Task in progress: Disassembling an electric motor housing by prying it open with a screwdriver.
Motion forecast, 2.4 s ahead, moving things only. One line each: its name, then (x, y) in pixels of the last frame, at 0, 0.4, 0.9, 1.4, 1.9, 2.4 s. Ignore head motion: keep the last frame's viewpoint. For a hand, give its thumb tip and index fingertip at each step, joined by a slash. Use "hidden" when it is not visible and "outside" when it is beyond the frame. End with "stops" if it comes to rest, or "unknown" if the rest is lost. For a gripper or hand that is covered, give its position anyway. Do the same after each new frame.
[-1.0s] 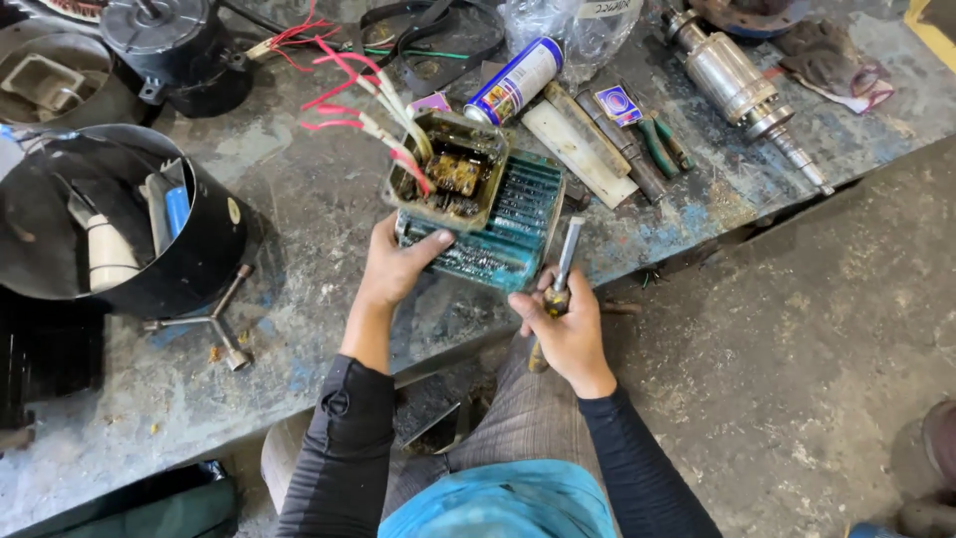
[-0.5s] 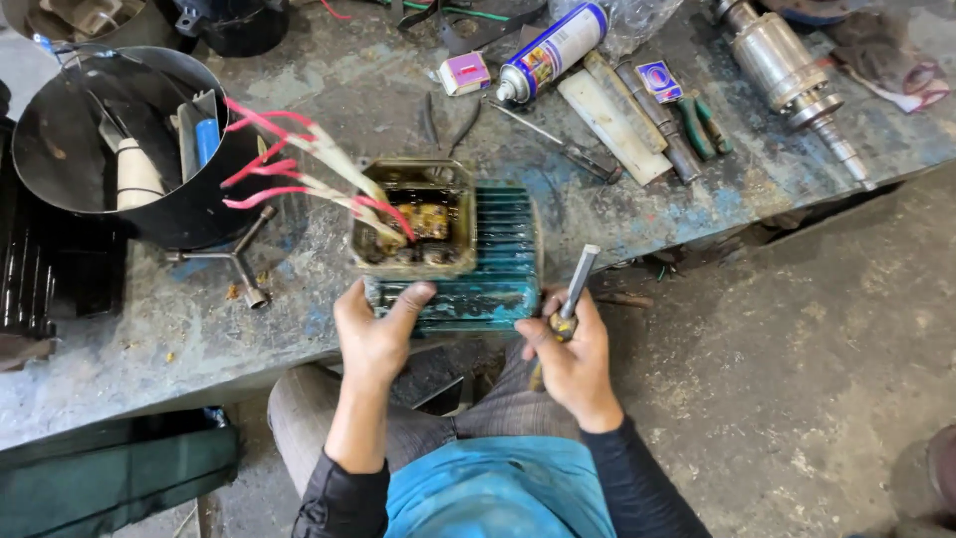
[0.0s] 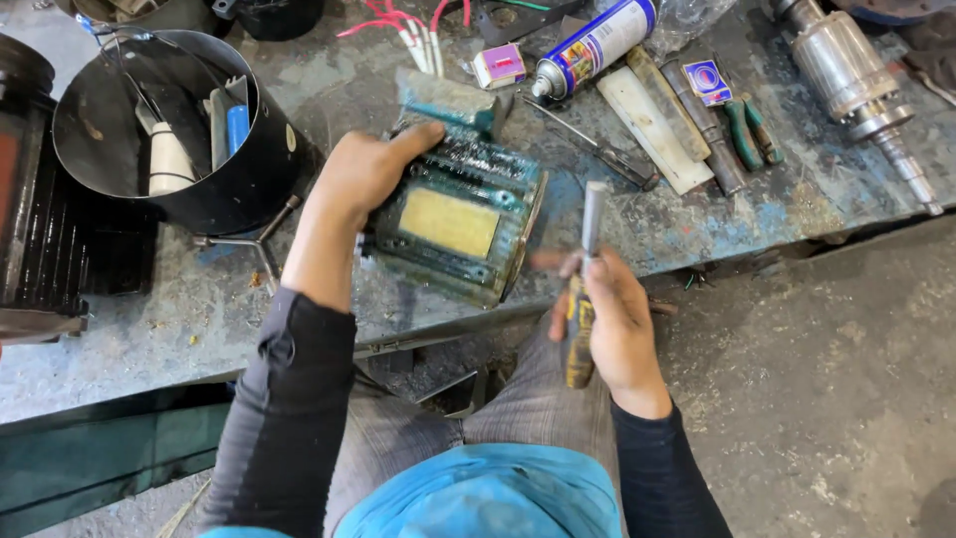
teal finned electric motor housing: (453, 206) (464, 183) (468, 177) (466, 163) stops
flat screwdriver with yellow and black handle: (583, 287) (640, 313) (622, 222) (628, 250) (609, 266) (600, 277)
left hand: (442, 142)/(401, 169) (476, 101)/(426, 116) (416, 133)/(404, 151) (414, 98)/(407, 135) (411, 102)/(396, 145) (412, 106)/(389, 149)
right hand: (586, 267)/(568, 275) (634, 279)/(620, 266) (578, 187)/(581, 201) (566, 203)/(572, 202) (549, 220)/(555, 210) (534, 232)/(543, 228)

